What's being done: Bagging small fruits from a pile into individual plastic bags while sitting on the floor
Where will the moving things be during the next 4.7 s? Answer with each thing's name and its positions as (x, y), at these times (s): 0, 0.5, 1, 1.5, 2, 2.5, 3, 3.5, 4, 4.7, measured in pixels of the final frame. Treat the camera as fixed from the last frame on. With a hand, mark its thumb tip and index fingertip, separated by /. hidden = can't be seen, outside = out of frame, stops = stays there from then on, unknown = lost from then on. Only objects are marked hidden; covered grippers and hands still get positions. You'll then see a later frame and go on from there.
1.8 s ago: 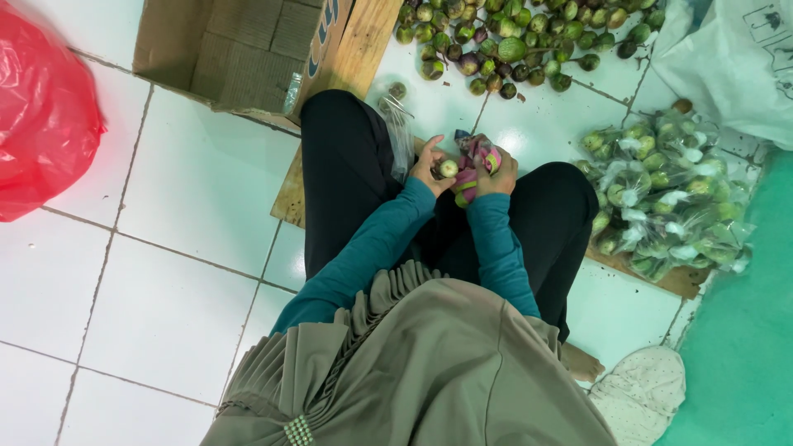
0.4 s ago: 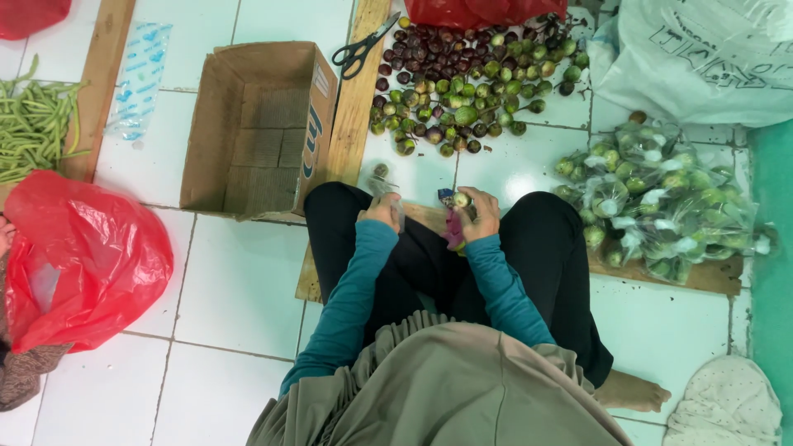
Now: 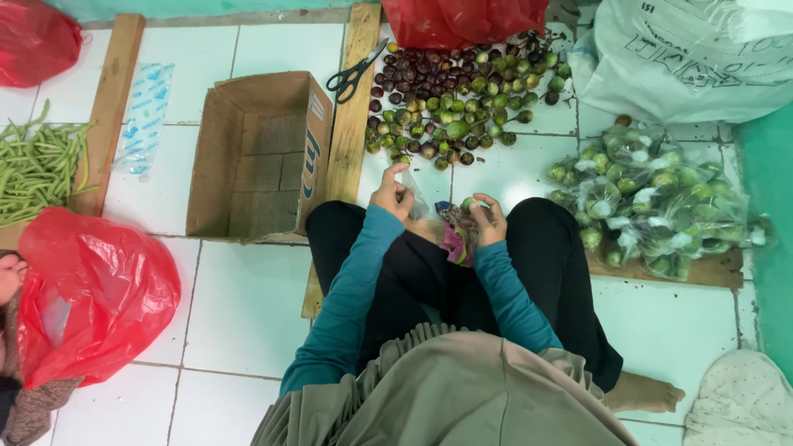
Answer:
small clear plastic bag: (410, 192) (415, 187) (419, 200) (424, 205) (420, 199) (432, 240) (432, 248) (439, 259) (445, 268) (448, 269)
small pale green fruit: (470, 206) (427, 181) hidden hidden hidden hidden hidden hidden hidden hidden
left hand: (408, 193)/(405, 166) (413, 196)/(406, 162) (412, 193)/(407, 160) (412, 187)/(409, 166) (406, 183)/(407, 162) (445, 221)/(427, 198) (441, 250)/(443, 255) (450, 272)/(446, 288) (452, 280)/(450, 291) (442, 270)/(439, 287)
right hand: (473, 202)/(475, 195) (426, 185)/(425, 168) (426, 190)/(418, 170) (434, 202)/(419, 182) (420, 191)/(426, 191) (399, 209)/(404, 207) (431, 251)/(437, 216) (440, 251)/(444, 231) (450, 257)/(457, 230) (441, 274)/(433, 254)

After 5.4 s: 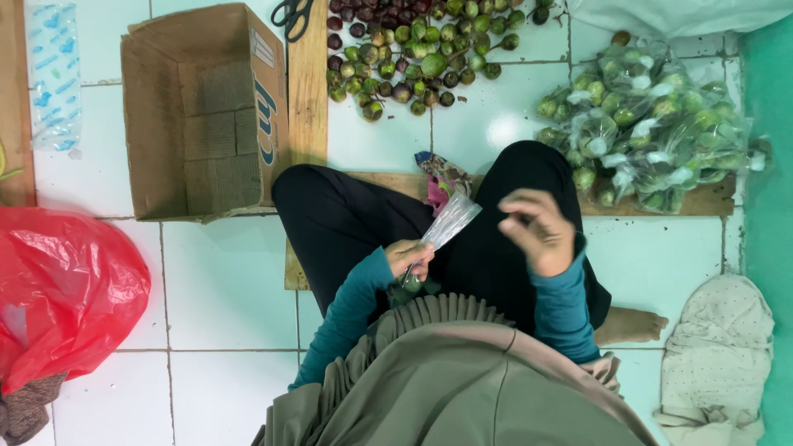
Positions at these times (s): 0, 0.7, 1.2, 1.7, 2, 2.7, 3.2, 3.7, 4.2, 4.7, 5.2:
small clear plastic bag: (434, 242) (426, 258) (428, 273) (419, 227) (414, 186) (451, 131) (460, 129) (455, 135) (461, 140) (455, 137) (549, 98)
left hand: (431, 247)/(426, 265) (424, 265)/(412, 284) (437, 258)/(446, 259) (406, 213)/(414, 189) (397, 164)/(398, 154) (459, 119)/(455, 115) (446, 119)/(442, 115) (456, 124)/(456, 119) (455, 137)/(464, 121) (454, 123)/(456, 120) (540, 107)/(552, 91)
right hand: (502, 224)/(506, 204) (493, 241)/(489, 213) (452, 270)/(454, 273) (419, 201)/(419, 205) (406, 177)/(407, 155) (454, 119)/(453, 116) (476, 115)/(494, 81) (462, 123)/(466, 106) (474, 121)/(474, 116) (463, 125)/(463, 119) (576, 99)/(577, 88)

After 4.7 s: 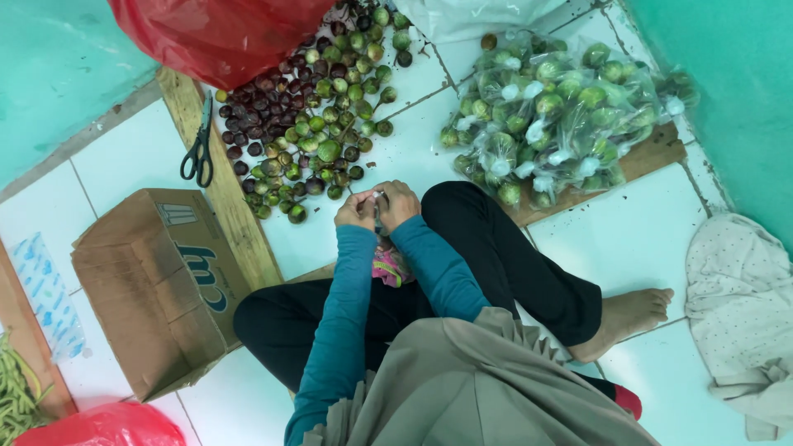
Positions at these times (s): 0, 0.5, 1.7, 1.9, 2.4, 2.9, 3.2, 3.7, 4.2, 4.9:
small clear plastic bag: (377, 208) (418, 166) (502, 159) (502, 159) hidden hidden hidden hidden hidden hidden
pink patterned cloth: (390, 264) (390, 264) (390, 264) (390, 264) (370, 256) (360, 253) (374, 256) (375, 256) (375, 256) (358, 204)
small dark purple fruit with stem: hidden hidden hidden hidden hidden hidden hidden hidden (291, 222) (302, 200)
left hand: (371, 197)/(372, 192) (416, 176)/(418, 159) (476, 175)/(467, 142) (409, 204)/(398, 180) (368, 234)/(365, 233) (332, 231)/(327, 224) (320, 204)/(307, 189) (334, 190)/(314, 178) (299, 213)/(284, 224) (308, 194)/(296, 201)
right hand: (378, 196)/(375, 191) (442, 157)/(436, 151) (529, 160)/(530, 148) (444, 175)/(425, 168) (373, 264)/(359, 239) (365, 226)/(365, 228) (370, 228)/(371, 232) (367, 234)/(373, 237) (367, 234)/(372, 239) (364, 230)/(356, 221)

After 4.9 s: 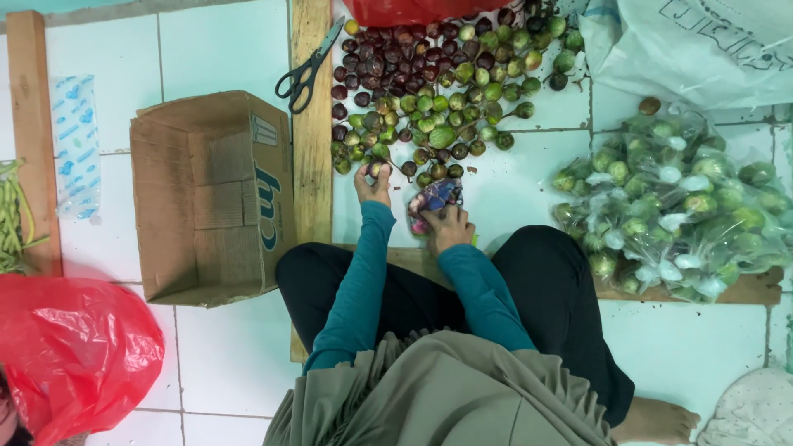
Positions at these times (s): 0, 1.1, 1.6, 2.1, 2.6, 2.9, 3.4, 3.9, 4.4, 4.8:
pink patterned cloth: (435, 202) (404, 193) (503, 187) (513, 187) (456, 167) (453, 165) (417, 174) (443, 166) (417, 267) (449, 263)
small dark purple fruit with stem: (375, 168) (376, 150) (383, 173) (388, 185) (390, 174) (386, 174) (380, 181) (378, 196) (409, 262) (409, 266)
left hand: (386, 166)/(367, 166) (388, 143)/(368, 141) (388, 169)/(379, 169) (389, 180)/(383, 180) (393, 169)/(383, 169) (393, 167)/(384, 168) (380, 176)/(374, 179) (383, 196)/(372, 186) (429, 264)/(414, 261) (419, 278)/(406, 250)
right hand: (426, 228)/(422, 216) (396, 211)/(391, 206) (531, 177)/(542, 168) (533, 172)/(552, 177) (470, 157)/(486, 152) (469, 157)/(482, 150) (425, 170)/(427, 159) (466, 159)/(468, 141) (423, 250)/(430, 238) (467, 237)/(467, 217)

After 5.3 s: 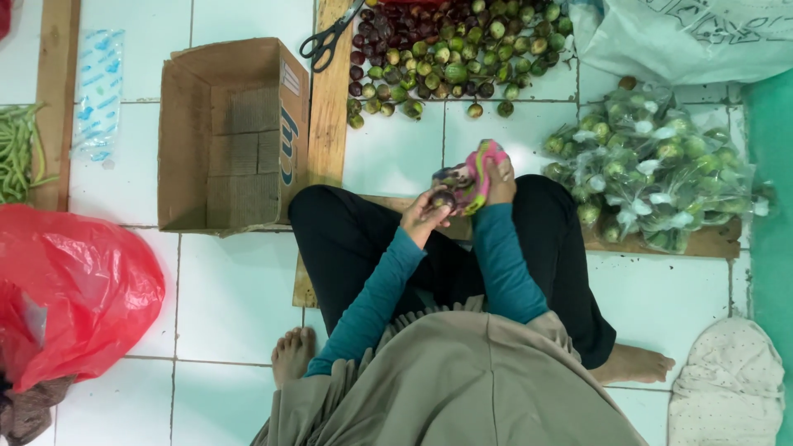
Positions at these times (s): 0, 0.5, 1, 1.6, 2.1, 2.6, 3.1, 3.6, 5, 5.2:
pink patterned cloth: (473, 178) (441, 189) (441, 200) (420, 204) (453, 189) (425, 201) (423, 205) (432, 200) (439, 197) (438, 197)
small dark purple fruit with stem: (442, 201) (430, 198) (425, 202) (422, 198) (420, 195) (415, 209) hidden hidden (423, 206) (417, 207)
left hand: (448, 208)/(442, 186) (434, 200)/(426, 191) (420, 195)/(421, 195) (416, 189)/(419, 184) (407, 193)/(411, 186) (419, 200)/(415, 192) (422, 199)/(407, 183) (427, 195)/(414, 177) (419, 194)/(423, 191) (430, 197)/(426, 196)
right hand: (477, 156)/(496, 154) (439, 176)/(449, 166) (431, 189)/(438, 171) (411, 203)/(419, 183) (458, 171)/(463, 167) (424, 190)/(431, 185) (416, 196)/(427, 186) (419, 195)/(436, 185) (433, 185)/(442, 182) (438, 185)/(442, 191)

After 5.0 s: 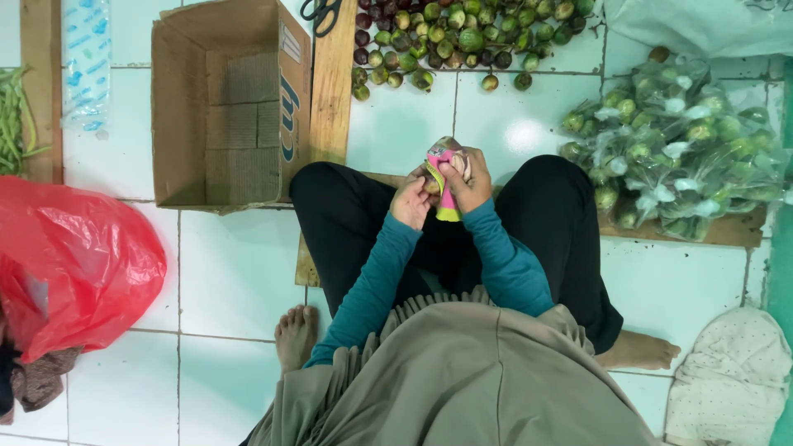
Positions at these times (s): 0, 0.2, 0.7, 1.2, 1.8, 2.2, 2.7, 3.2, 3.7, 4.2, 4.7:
pink patterned cloth: (447, 177) (446, 177) (445, 188) (445, 171) (424, 182) (441, 168) (462, 172) (440, 183) (458, 176) (458, 176) (449, 178)
small dark purple fruit with stem: (430, 186) (424, 186) (407, 183) (381, 161) (398, 165) (410, 167) (426, 170) (422, 184) (431, 185) stops
left hand: (426, 173)/(430, 170) (437, 177)/(433, 174) (431, 184)/(430, 179) (377, 154)/(382, 142) (420, 173)/(423, 163) (431, 171)/(429, 152) (426, 178)/(413, 151) (432, 186)/(413, 155) (418, 170)/(423, 158) (444, 178)/(446, 173) (427, 171)/(437, 181)
right hand: (441, 165)/(451, 162) (447, 165)/(451, 171) (462, 169)/(463, 147) (479, 160)/(482, 168) (422, 173)/(426, 165) (450, 161)/(455, 150) (471, 144)/(472, 144) (439, 167)/(450, 157) (463, 154)/(470, 147) (457, 152)/(468, 147) (440, 166)/(453, 154)

